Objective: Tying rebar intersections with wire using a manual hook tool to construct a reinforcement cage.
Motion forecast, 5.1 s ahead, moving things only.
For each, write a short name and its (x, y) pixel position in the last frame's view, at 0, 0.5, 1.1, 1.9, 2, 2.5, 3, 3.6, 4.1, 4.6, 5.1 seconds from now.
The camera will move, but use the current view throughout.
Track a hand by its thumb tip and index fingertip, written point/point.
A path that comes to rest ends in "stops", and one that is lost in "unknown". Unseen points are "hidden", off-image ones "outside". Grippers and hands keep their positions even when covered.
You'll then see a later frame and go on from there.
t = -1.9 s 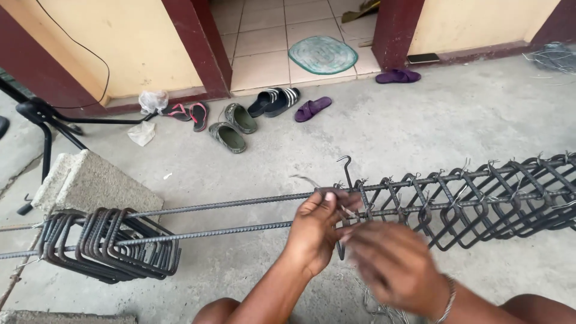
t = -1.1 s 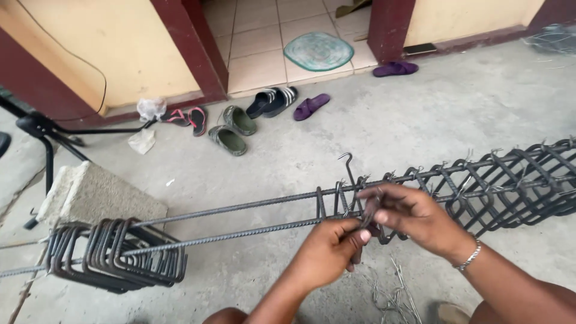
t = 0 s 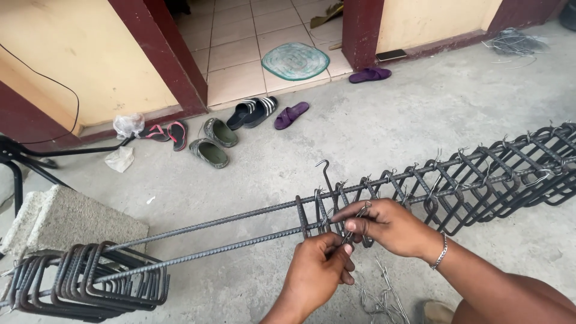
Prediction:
metal rebar tying hook: (331, 189) (331, 189) (331, 189) (331, 189) (331, 189) (331, 189) (331, 189) (324, 200) (353, 171) (334, 193) (335, 197)
thin folded tie wire: (353, 225) (345, 244) (363, 239) (354, 247) (354, 249) (329, 232) (281, 215) (298, 197) (298, 196) (299, 192) (300, 190)
left hand: (347, 249)/(352, 255) (342, 247)/(351, 257) (364, 254)/(365, 246) (348, 256)/(358, 253) (348, 257)/(356, 254) (321, 225)/(329, 224) (280, 206)/(285, 204) (288, 201)/(293, 196) (295, 211)/(296, 204) stops
right hand: (347, 224)/(336, 220) (351, 223)/(344, 220) (348, 224)/(351, 244) (344, 248)/(335, 252) (343, 246)/(341, 251) (347, 232)/(346, 248) (351, 258)/(343, 231) (341, 258)/(332, 232) (371, 209)/(366, 195) (362, 195)/(354, 206) (359, 197)/(355, 217)

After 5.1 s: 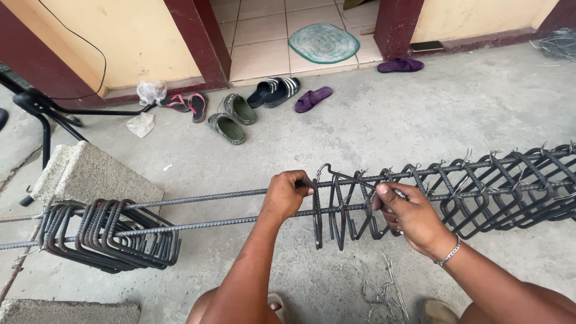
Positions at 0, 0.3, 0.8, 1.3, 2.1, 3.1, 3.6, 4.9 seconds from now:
metal rebar tying hook: (360, 182) (359, 187) (350, 191) (332, 206) (324, 219) (318, 223) (319, 227) (425, 157)
left hand: (312, 193)/(313, 189) (313, 189)/(315, 183) (316, 173)/(316, 171) (325, 171)/(324, 169) (329, 189)/(318, 188) (322, 180)/(319, 184) (316, 182)/(313, 187) (328, 225)/(317, 173)
right hand: (381, 187)/(374, 207) (375, 204)/(374, 223) (364, 223)/(368, 242) (340, 265)/(357, 271) (340, 279)/(348, 276) (322, 283)/(333, 273) (323, 278)/(332, 274) (422, 177)/(429, 186)

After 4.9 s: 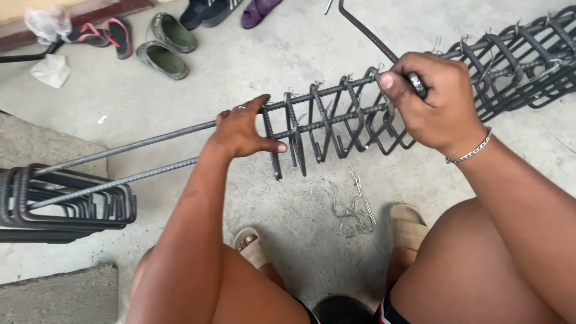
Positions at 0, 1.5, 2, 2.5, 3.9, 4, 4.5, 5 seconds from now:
metal rebar tying hook: (378, 43) (380, 83) (374, 88) (369, 88) (336, 91) (332, 101) (327, 90) (325, 93)
thin folded tie wire: hidden hidden hidden hidden hidden (346, 233) (323, 175) (315, 141)
left hand: (284, 153)/(266, 96) (335, 229)/(335, 214) (340, 241)/(338, 219) (335, 233)/(338, 221) (350, 236)/(341, 233) (349, 228)/(339, 223) (311, 183)/(314, 175) (305, 166)/(302, 147)
right hand: (379, 76)/(387, 88) (400, 106)/(402, 102) (396, 108)/(397, 106) (393, 109)/(392, 107) (347, 131)/(342, 115) (343, 146)/(335, 122) (334, 144)/(335, 120) (329, 133)/(317, 137)

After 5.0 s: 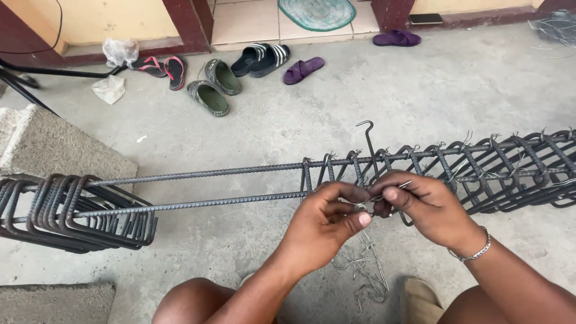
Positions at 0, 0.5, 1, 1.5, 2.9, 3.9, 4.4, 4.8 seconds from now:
thin folded tie wire: (373, 198) (380, 221) (407, 224) (386, 223) (395, 210) (398, 208) stops
left hand: (365, 219)/(361, 202) (390, 230)/(396, 235) (419, 253)/(424, 260) (398, 248)/(406, 254) (398, 242)/(408, 251) (397, 234)/(405, 246) (394, 236)/(407, 248) (399, 237)/(411, 241)
right hand: (387, 194)/(373, 195) (388, 205)/(385, 197) (407, 200)/(400, 199) (396, 189)/(390, 197) (414, 175)/(407, 171) (425, 159)/(416, 167) (423, 187)/(406, 191) (418, 168)/(409, 178)

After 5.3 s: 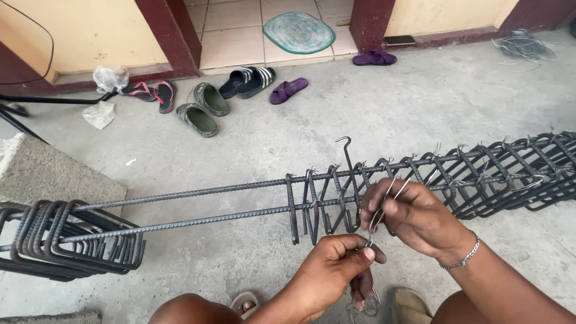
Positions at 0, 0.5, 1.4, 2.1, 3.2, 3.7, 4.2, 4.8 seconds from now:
thin folded tie wire: (375, 222) (378, 223) (386, 220) (389, 232) (338, 226) (356, 208) (355, 221) (340, 213)
left hand: (369, 252)/(381, 263) (374, 255)/(381, 266) (381, 260)/(374, 272) (387, 282)/(374, 295) (338, 224)/(341, 223) (342, 226)/(347, 215) (340, 229)/(344, 210) (318, 208)/(305, 183)
right hand: (385, 204)/(377, 210) (391, 196)/(377, 209) (404, 198)/(382, 204) (391, 198)/(385, 220) (352, 254)/(347, 252) (352, 225)/(345, 225) (378, 213)/(369, 205) (366, 218)/(363, 218)

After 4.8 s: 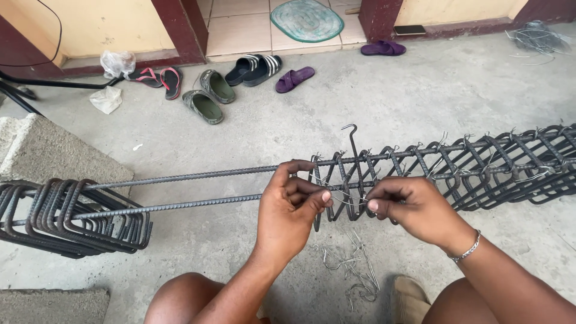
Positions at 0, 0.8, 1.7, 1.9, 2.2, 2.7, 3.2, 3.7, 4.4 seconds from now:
thin folded tie wire: (347, 200) (354, 204) (344, 210) (347, 215) (350, 207) (351, 212) (354, 221) (357, 224) (351, 227)
left hand: (326, 194)/(312, 168) (339, 205)/(335, 197) (338, 199)/(339, 176) (345, 207)/(347, 196) (333, 203)/(334, 192) (336, 209)/(335, 206) (327, 211)/(340, 201) (327, 217)/(344, 209) (327, 220)/(335, 225)
right hand: (372, 206)/(369, 206) (369, 208)/(359, 209) (357, 221)/(348, 226) (358, 225)/(349, 221) (362, 213)/(354, 209) (360, 215)/(355, 209) (364, 217)/(363, 209) (383, 210)/(364, 204) (373, 223)/(356, 206)

